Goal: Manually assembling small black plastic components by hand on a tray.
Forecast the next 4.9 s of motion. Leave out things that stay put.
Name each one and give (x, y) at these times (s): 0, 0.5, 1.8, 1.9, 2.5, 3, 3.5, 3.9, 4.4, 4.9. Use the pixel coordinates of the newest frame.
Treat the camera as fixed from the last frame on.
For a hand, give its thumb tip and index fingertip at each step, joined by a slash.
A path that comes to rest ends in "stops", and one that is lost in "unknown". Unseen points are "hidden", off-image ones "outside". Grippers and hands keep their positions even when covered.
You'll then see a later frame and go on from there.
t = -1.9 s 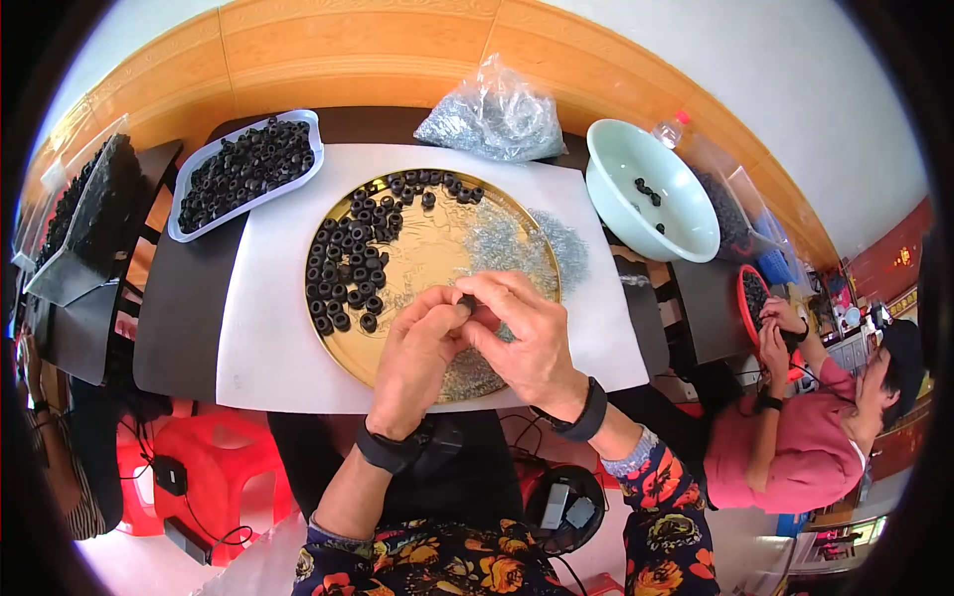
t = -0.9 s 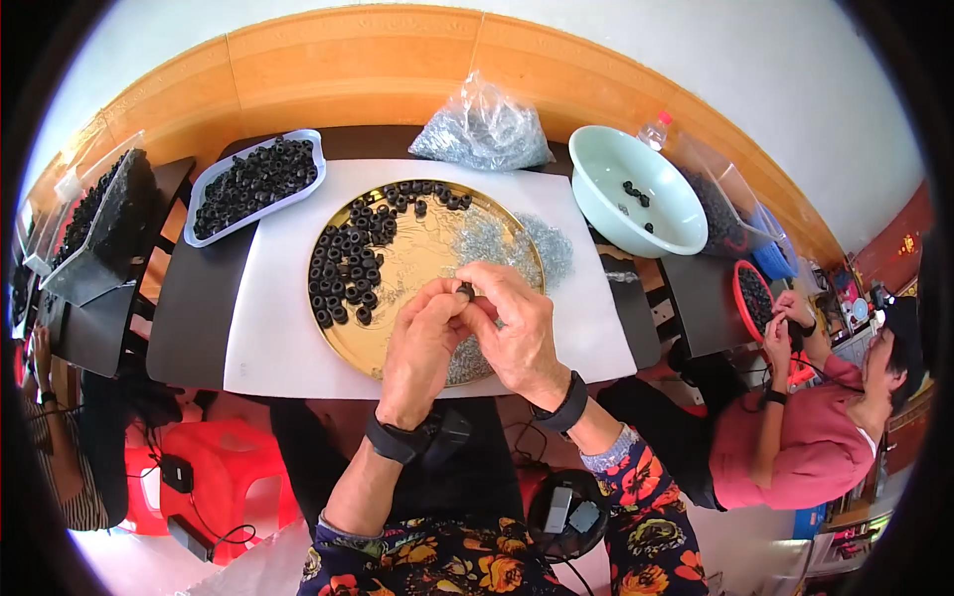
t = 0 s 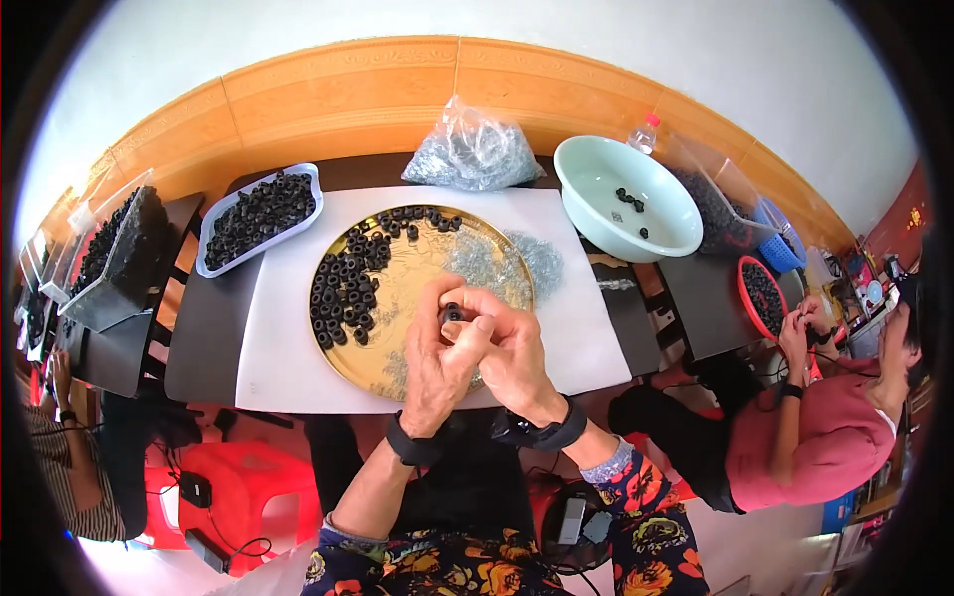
black plastic ring assembly: (452, 313) (448, 305) (570, 170) stops
left hand: (478, 315)/(467, 288) (461, 297)/(465, 291) (406, 323)/(443, 344) (408, 326)/(448, 347) (393, 322)/(432, 340) (393, 329)/(430, 342) (437, 345)/(454, 353) (442, 347)/(452, 348) (433, 346)/(449, 353) (412, 331)/(422, 318)
right hand: (455, 320)/(443, 297) (445, 321)/(439, 304) (505, 201)/(494, 192) (472, 205)/(460, 202) (469, 229)/(462, 227) (447, 257)/(434, 251) (459, 265)/(450, 263) (458, 277)/(449, 271) (441, 261)/(437, 257) (429, 288)/(418, 272)

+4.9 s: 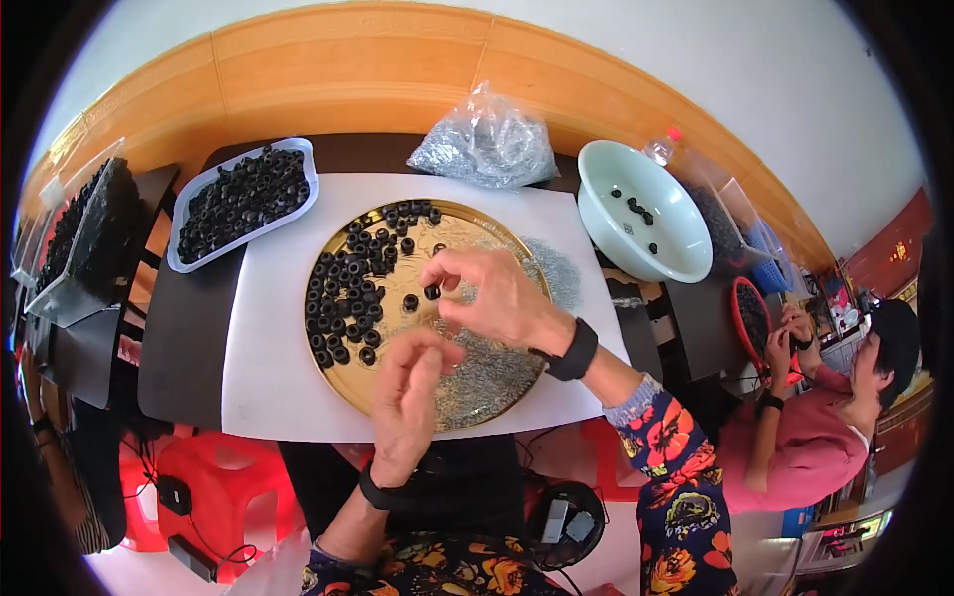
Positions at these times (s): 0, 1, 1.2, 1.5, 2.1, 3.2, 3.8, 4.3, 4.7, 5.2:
black plastic ring: (432, 292) (417, 335) (423, 337) (430, 338) (436, 336) (391, 341) (431, 351) (438, 355) (441, 356) (434, 354)
left hand: (432, 355)/(442, 339) (416, 346)/(418, 324) (418, 348)/(420, 326) (425, 347)/(427, 329) (431, 347)/(437, 329) (388, 352)/(388, 330) (429, 362)/(430, 347) (435, 366)/(439, 353) (437, 370)/(441, 353) (431, 366)/(434, 351)
right hand: (447, 301)/(434, 281) (452, 296)/(446, 288) (442, 296)/(437, 290) (457, 304)/(446, 294) (464, 334)/(455, 325) (446, 298)/(447, 298) (474, 238)/(452, 215) (450, 227)/(431, 222) (432, 220)/(416, 219) (428, 244)/(419, 236)

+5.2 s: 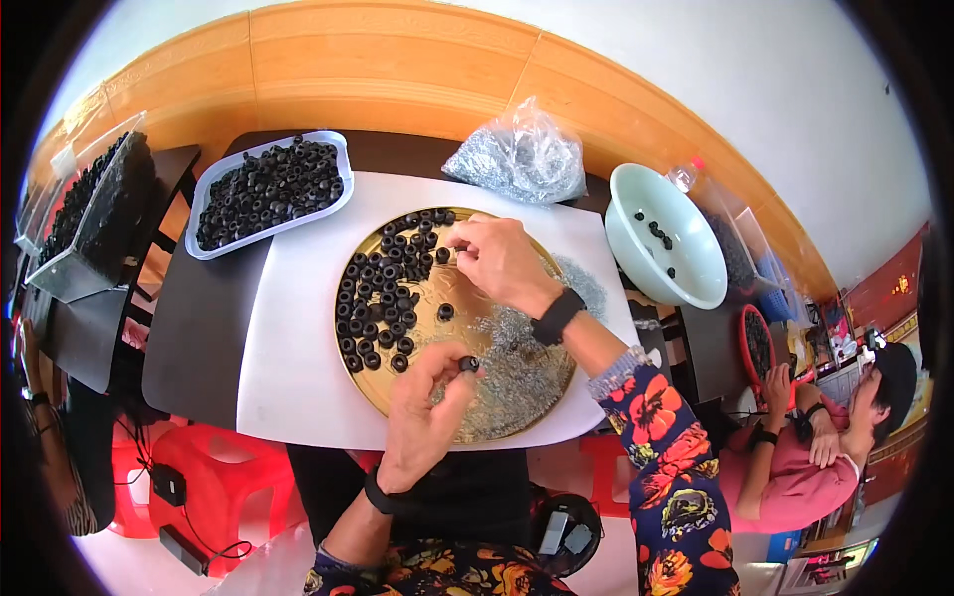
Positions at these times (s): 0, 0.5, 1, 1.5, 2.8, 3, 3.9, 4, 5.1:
black plastic ring: (468, 364) (469, 355) (466, 352) (467, 351) (504, 356) stops
left hand: (463, 376)/(468, 361) (465, 368)/(471, 351) (464, 364)/(472, 347) (467, 361)/(472, 344) (494, 361)/(513, 350) (491, 358)/(508, 349) (483, 356)/(501, 348) (486, 358)/(503, 349) (491, 345)/(509, 335)
right hand: (464, 252)/(454, 243) (499, 349)/(478, 341) (491, 352)/(475, 337) (488, 347)/(474, 334) (513, 361)/(511, 341) (509, 365)/(510, 340) (504, 364)/(502, 336) (504, 364)/(502, 339) (499, 367)/(504, 325)

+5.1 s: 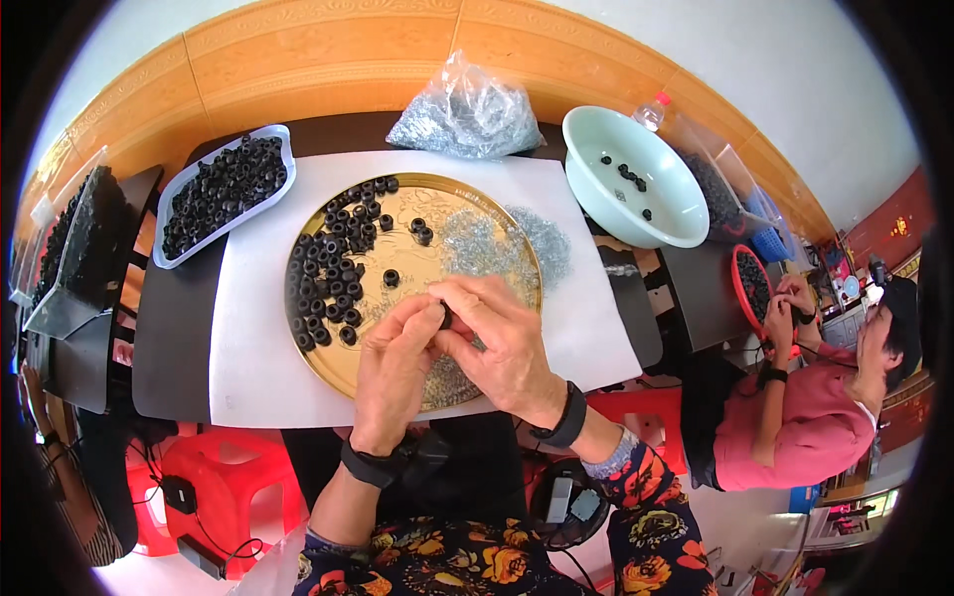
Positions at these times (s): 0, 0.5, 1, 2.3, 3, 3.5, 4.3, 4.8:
black plastic ring: (391, 277) (391, 277) (391, 277) (391, 277) (398, 277) (411, 321) (402, 328) (414, 322)
left hand: (430, 309)/(451, 296) (435, 308)/(433, 278) (450, 302)/(467, 294) (404, 348)/(442, 365) (422, 357)/(440, 354) (411, 334)/(403, 307) (403, 340)/(402, 318) (414, 329)/(419, 316)
right hand: (445, 331)/(438, 286) (440, 338)/(438, 302) (447, 341)/(451, 330) (419, 262)/(408, 256) (410, 284)/(395, 271) (432, 323)/(419, 320) (418, 269)/(410, 262) (431, 311)/(426, 303)

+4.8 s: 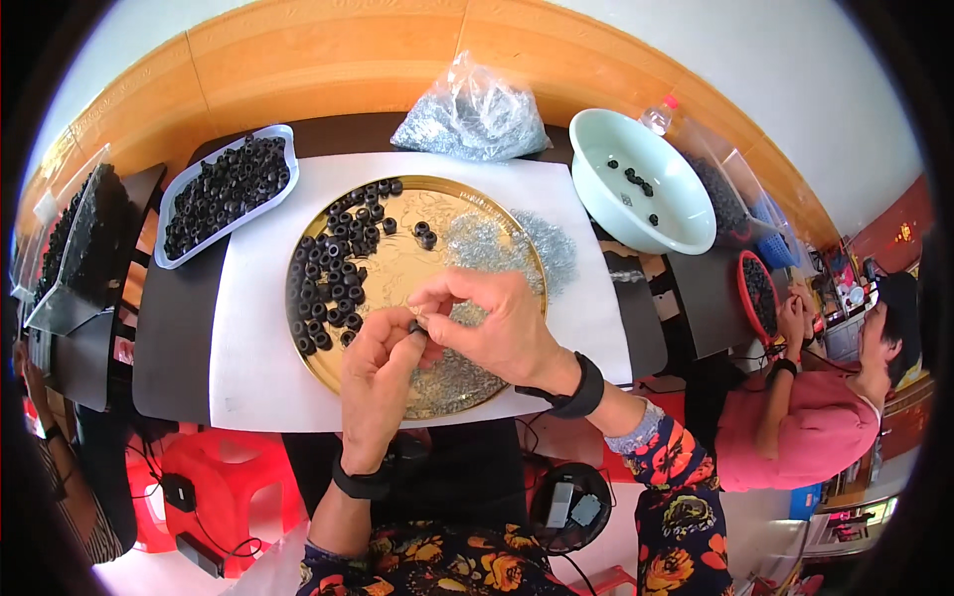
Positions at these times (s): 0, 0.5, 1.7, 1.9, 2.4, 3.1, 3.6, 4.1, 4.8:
black plastic ring: (416, 328) (435, 347) (446, 351) (445, 350) (422, 336) stops
left hand: (416, 334)/(421, 321) (435, 358)/(438, 343) (450, 368)/(450, 338) (448, 367)/(448, 339) (428, 347)/(430, 326) (414, 339)/(422, 317) (418, 339)/(426, 323) (423, 343)/(436, 325) (415, 341)/(431, 323)
right hand: (433, 317)/(428, 309) (437, 234)/(427, 228) (400, 268)/(388, 257) (405, 269)/(396, 262) (418, 269)/(413, 263) (450, 308)/(424, 301) (446, 319)/(420, 315) (447, 322)/(428, 319) (445, 344)/(421, 314)

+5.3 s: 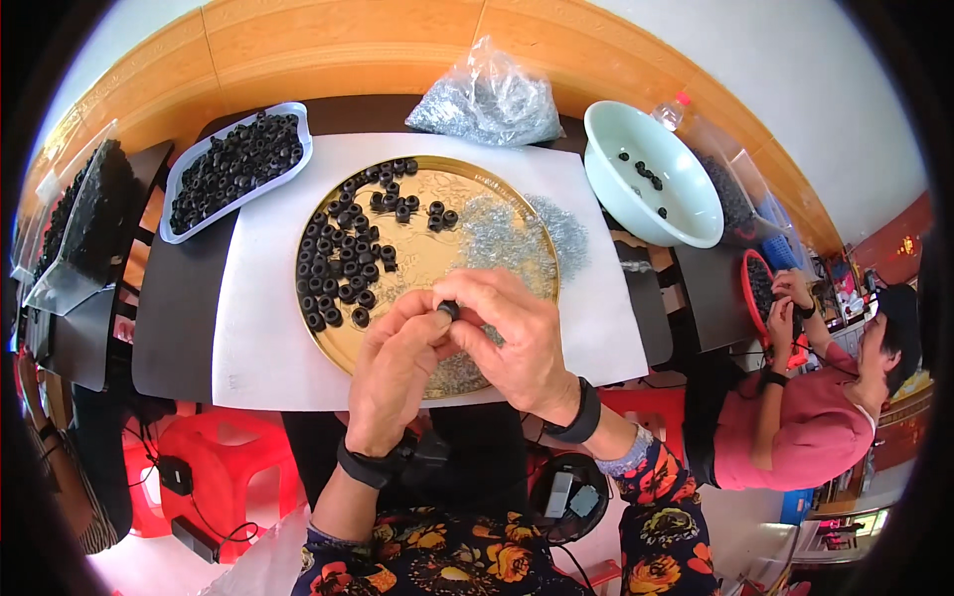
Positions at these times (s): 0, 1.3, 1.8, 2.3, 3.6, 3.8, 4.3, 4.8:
black plastic ring: (447, 310) (456, 308) (469, 291) hidden hidden hidden hidden hidden
black plastic ring: hidden hidden hidden hidden (437, 257) (432, 258) (414, 300) (387, 297)
left hand: (433, 317)/(453, 302) (487, 300)/(479, 277) (433, 282)/(462, 268) (437, 312)/(457, 309) (426, 313)/(438, 308) (418, 308)/(425, 288) (410, 311)/(414, 286) (382, 305)/(396, 289)
right hand: (458, 322)/(445, 287) (455, 323)/(443, 297) (469, 301)/(463, 276) (631, 155)/(634, 144) (439, 268)/(429, 249) (436, 267)/(432, 252) (430, 268)/(433, 276) (442, 280)/(432, 274)

